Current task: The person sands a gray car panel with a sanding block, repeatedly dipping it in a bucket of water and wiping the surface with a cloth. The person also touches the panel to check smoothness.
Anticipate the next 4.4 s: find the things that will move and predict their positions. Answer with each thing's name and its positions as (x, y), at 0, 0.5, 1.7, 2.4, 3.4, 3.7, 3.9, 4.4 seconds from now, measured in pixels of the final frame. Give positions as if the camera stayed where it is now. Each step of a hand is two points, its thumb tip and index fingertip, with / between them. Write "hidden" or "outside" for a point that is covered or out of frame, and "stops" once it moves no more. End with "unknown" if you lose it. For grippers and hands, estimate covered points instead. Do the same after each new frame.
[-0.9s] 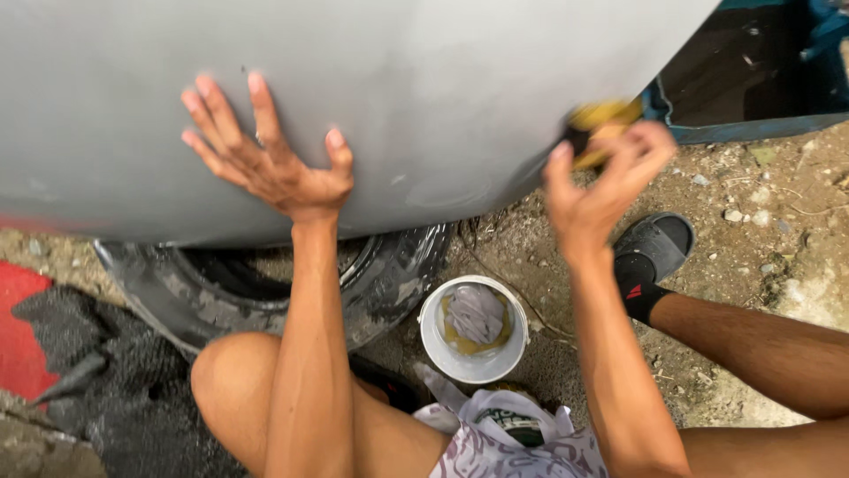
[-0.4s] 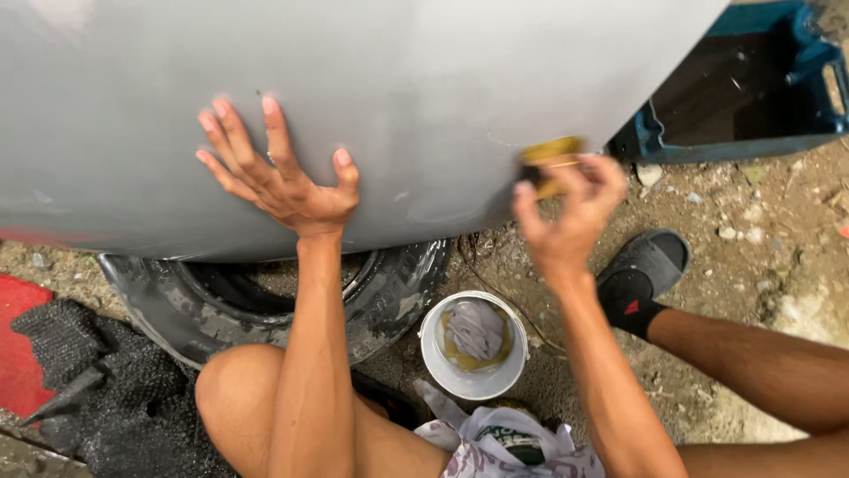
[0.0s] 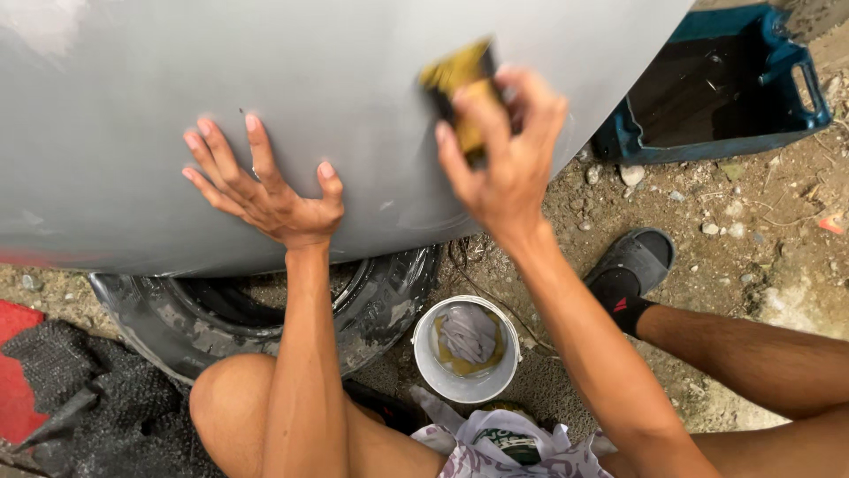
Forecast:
yellow and black sanding block: (467, 98) outside outside outside outside outside outside outside
left hand: (321, 158)/(251, 115) (322, 157)/(252, 114) (342, 138)/(284, 96) (344, 136)/(287, 93) (350, 133)/(293, 88) (348, 134)/(291, 89) (344, 136)/(287, 92) (339, 137)/(285, 96)
right hand: (448, 129)/(468, 100) outside outside outside outside outside outside outside

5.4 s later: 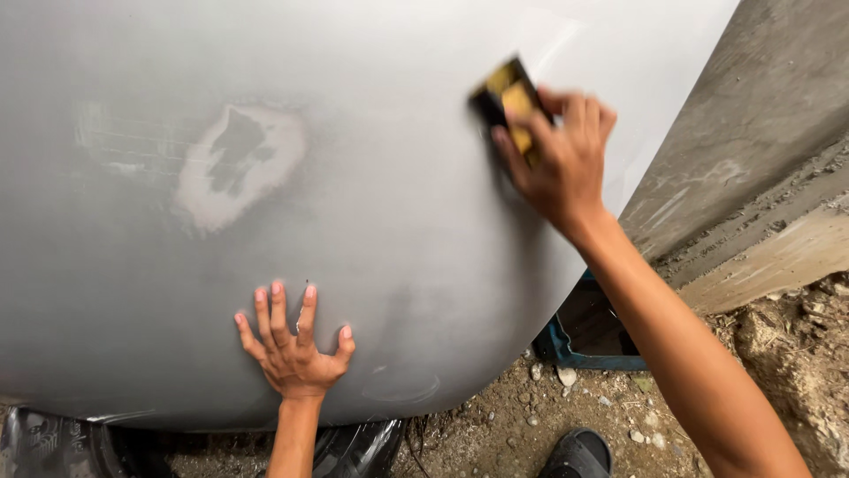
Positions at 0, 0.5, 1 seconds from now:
yellow and black sanding block: (512, 109) (582, 3) (615, 62)
right hand: (510, 142)/(526, 129) outside (582, 64)/(599, 58)

